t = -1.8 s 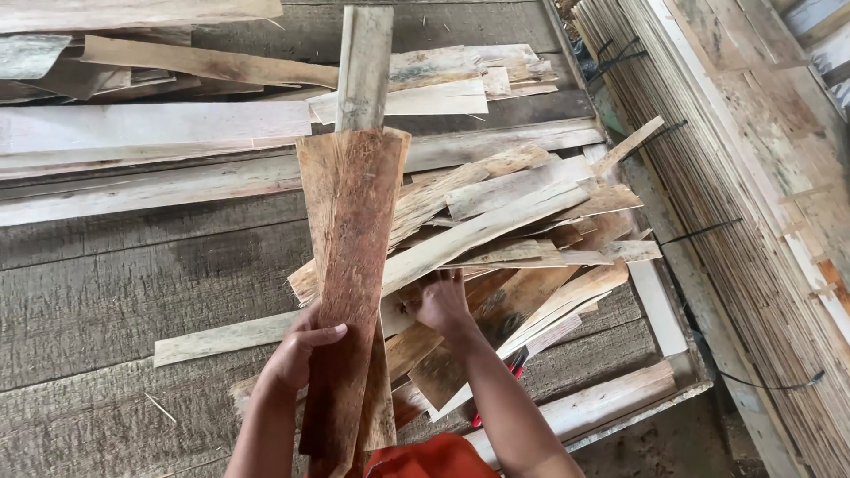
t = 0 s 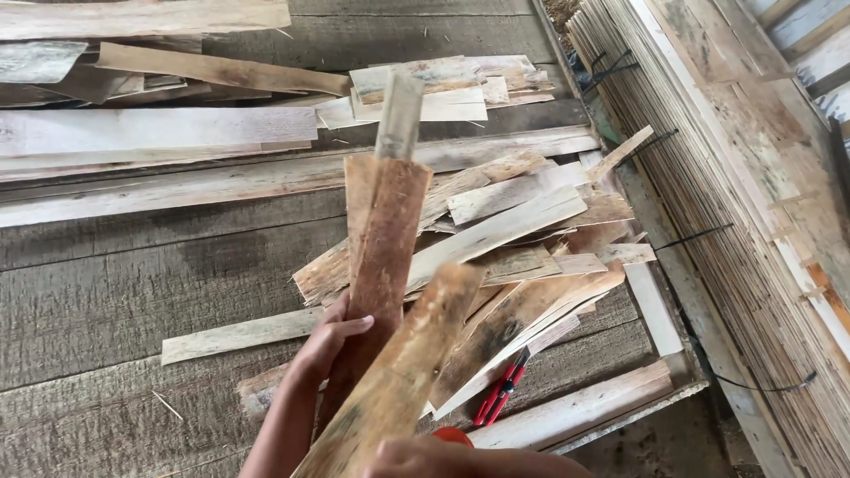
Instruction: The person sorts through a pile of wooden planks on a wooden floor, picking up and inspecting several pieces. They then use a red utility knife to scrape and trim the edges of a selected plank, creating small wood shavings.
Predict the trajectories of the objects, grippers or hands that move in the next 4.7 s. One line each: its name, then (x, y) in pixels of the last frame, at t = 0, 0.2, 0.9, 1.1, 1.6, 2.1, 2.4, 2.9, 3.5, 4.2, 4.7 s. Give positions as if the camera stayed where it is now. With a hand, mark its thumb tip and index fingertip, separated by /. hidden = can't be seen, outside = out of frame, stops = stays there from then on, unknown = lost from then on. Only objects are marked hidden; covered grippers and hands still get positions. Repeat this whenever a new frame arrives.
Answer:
bundle of thin wooden planks: (379, 259) (376, 265) (365, 279) (363, 281) (354, 286) (386, 300) (336, 294) (327, 295) (301, 279) (288, 305) (314, 289)
mottled brown plank: (392, 378) (369, 312) (354, 288) (353, 290) (345, 299) (372, 279) (306, 273) (301, 274) (267, 261) (257, 288) (288, 278)
light tan plank with split end: hidden hidden hidden hidden (491, 347) (405, 325) (353, 309) (346, 312) (319, 296) (312, 319) (337, 294)
pale plank with dark knot: hidden hidden hidden hidden hidden hidden hidden (410, 306) (400, 309) (378, 324) (311, 349)
left hand: (374, 327)/(377, 284) (367, 328)/(366, 283) (366, 309)/(354, 293) (360, 311)/(355, 296) (359, 321)/(345, 294) (387, 350)/(394, 327) (354, 341)/(348, 324) (345, 336)/(335, 320) (323, 325)/(311, 310) (316, 349)/(306, 335) (313, 353)/(308, 338)
right hand: outside (344, 477)/(326, 460) (475, 322)/(476, 305) (479, 330)/(462, 314) (497, 399)/(483, 366) (431, 383)/(403, 380) (484, 333)/(469, 322) (428, 310)/(441, 290) (407, 321)/(406, 304) (383, 316)/(375, 318) (256, 367)/(216, 364)

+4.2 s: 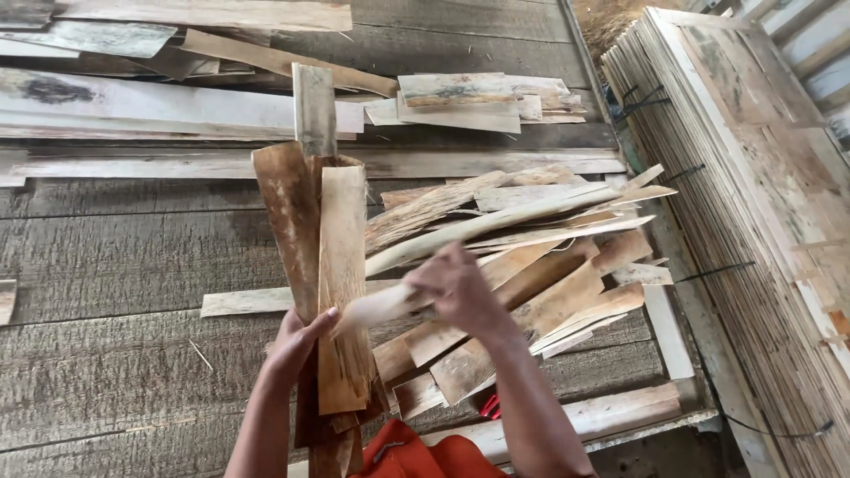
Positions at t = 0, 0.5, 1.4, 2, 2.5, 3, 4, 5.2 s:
bundle of thin wooden planks: (323, 272) (347, 261) (239, 227) (436, 283) (378, 286) (223, 286) (87, 280) outside
mottled brown plank: (297, 252) (326, 248) (183, 229) (419, 260) (357, 268) (187, 254) (54, 282) outside
light tan plank with split end: (343, 288) (367, 270) (279, 215) (460, 304) (400, 305) (221, 306) (94, 242) outside
pale plank with dark knot: (405, 296) (343, 310) (295, 305) (446, 331) (399, 336) (246, 354) (130, 301) outside
red utility knife: (494, 402) (494, 402) (494, 402) (497, 399) (629, 402) (302, 378) (241, 301) outside
left hand: (343, 315)/(334, 303) (339, 319)/(335, 307) (265, 323)/(233, 311) (428, 337)/(418, 327) (365, 350)/(362, 337) (215, 354)/(220, 335) (129, 324)/(129, 315) (10, 375)/(21, 359)
right hand: (411, 290)/(404, 289) (292, 318)/(260, 308) (475, 335)/(471, 331) (535, 393)/(544, 393) (615, 372)/(616, 370) (320, 381)/(335, 368) (263, 315)/(274, 306) (13, 393)/(63, 340)

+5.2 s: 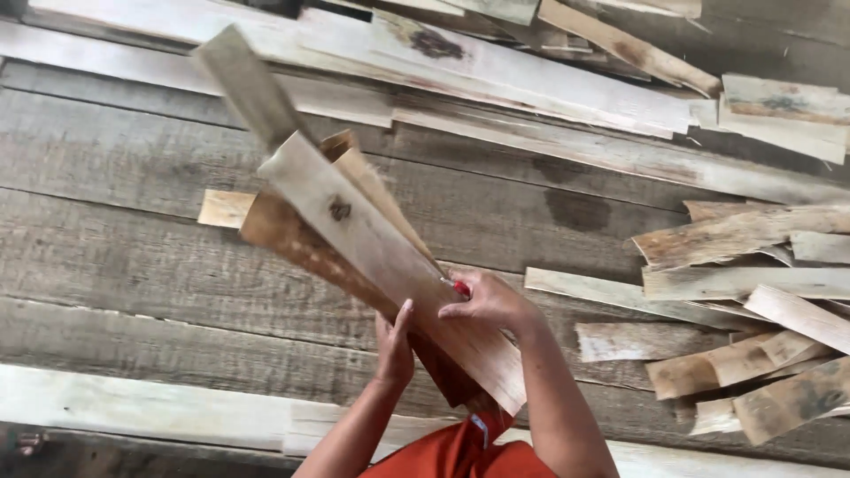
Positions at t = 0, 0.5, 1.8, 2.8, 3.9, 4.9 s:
bundle of thin wooden planks: (339, 252) (188, 273) (179, 214) (209, 218) (276, 219) (276, 219)
mottled brown plank: (332, 263) (193, 291) (204, 220) (235, 228) (315, 235) (315, 235)
light tan plank with split end: (385, 212) (216, 221) hidden hidden (315, 210) (315, 210)
pale plank with dark knot: (398, 272) (234, 266) (233, 185) (250, 186) (16, 192) outside
red utility knife: (460, 287) (333, 227) (158, 265) (238, 167) (67, 289) (92, 233)
short orange-brown plank: (228, 208) (228, 208) (200, 259) (50, 254) (68, 266) (107, 198)
left hand: (410, 297)/(397, 282) (266, 292)/(275, 298) (131, 262)/(142, 257) (170, 194)/(161, 171) outside outside
right hand: (436, 318)/(444, 279) (333, 233)/(338, 210) (163, 276)/(178, 264) (234, 205)/(268, 165) (52, 303)/(92, 253) (90, 229)/(131, 229)

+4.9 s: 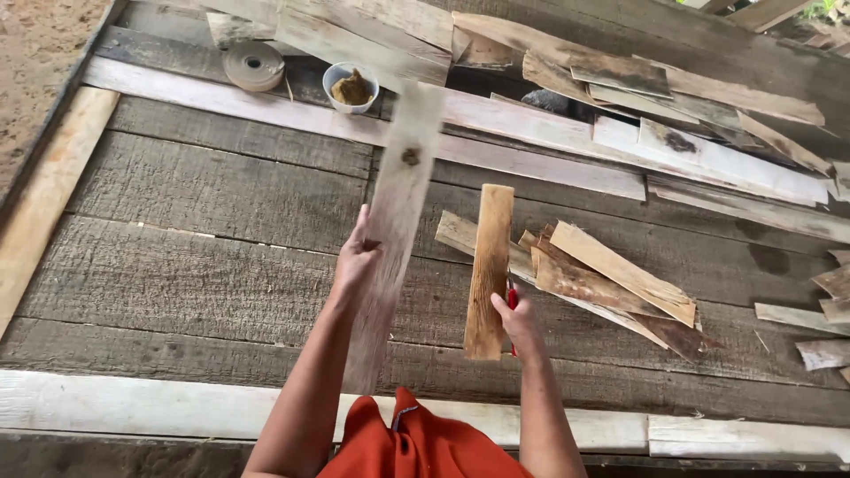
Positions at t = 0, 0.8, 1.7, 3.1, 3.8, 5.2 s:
pale plank with dark knot: (393, 239) (328, 313) (345, 311) stops
red utility knife: (511, 303) (495, 305) (440, 338) (479, 326) (474, 314) (460, 331)
short orange-brown plank: (489, 272) (491, 282) (419, 307) (430, 311) stops
left hand: (383, 255)/(365, 204) (377, 316)/(381, 287) (406, 312)/(401, 282) (430, 334)/(416, 285) (435, 333)/(419, 281) (437, 330)/(430, 285)
right hand: (489, 299)/(500, 295) (464, 310)/(508, 287) (414, 341)/(444, 309) (464, 327)/(469, 320) (464, 296)/(465, 305) (442, 301)/(445, 300)

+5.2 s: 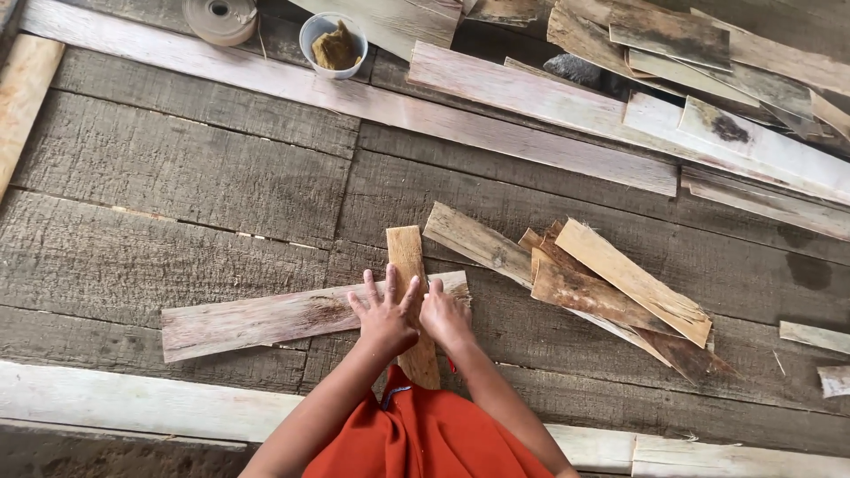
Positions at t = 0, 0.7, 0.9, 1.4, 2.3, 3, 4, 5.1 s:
red utility knife: (444, 335) (443, 335) (443, 335) (443, 335) hidden (448, 343) hidden (466, 313)
right hand: (427, 301)/(431, 298) (434, 332)/(442, 321) (435, 344)/(443, 333) (423, 299)/(431, 299) (435, 334)/(439, 329) (429, 298)/(435, 296) (431, 300)/(436, 300) (444, 316)/(466, 301)

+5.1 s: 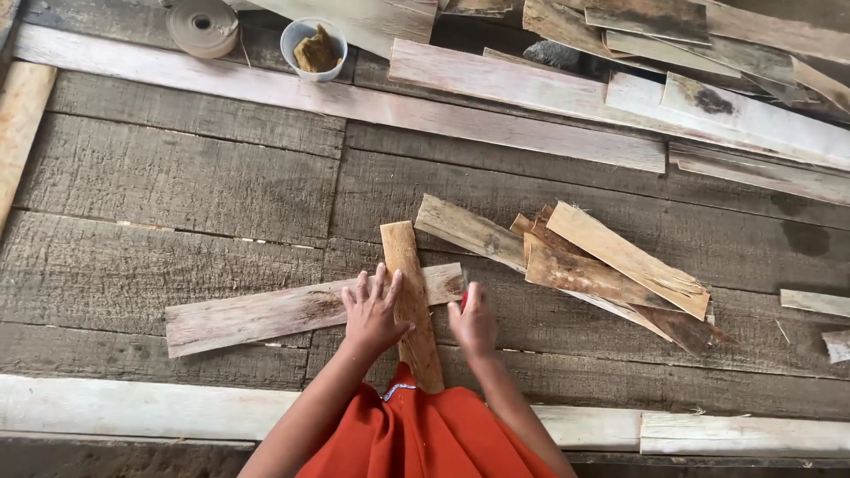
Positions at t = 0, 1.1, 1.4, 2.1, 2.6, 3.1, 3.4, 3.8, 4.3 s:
red utility knife: (465, 303) hidden hidden hidden (426, 328) (428, 290) hidden hidden hidden
left hand: (410, 327)/(398, 272) (379, 314)/(375, 272) (399, 315)/(393, 273) (402, 318)/(394, 273) (409, 322)/(404, 275) (406, 327)/(408, 283) (408, 330)/(408, 283) stops
right hand: (443, 307)/(464, 291) (398, 344)/(423, 300) (398, 343)/(423, 300) (392, 343)/(422, 302) (408, 336)/(424, 303) (422, 293)/(429, 293) (420, 291)/(426, 290) (421, 295)/(425, 294) (431, 326)/(436, 319)

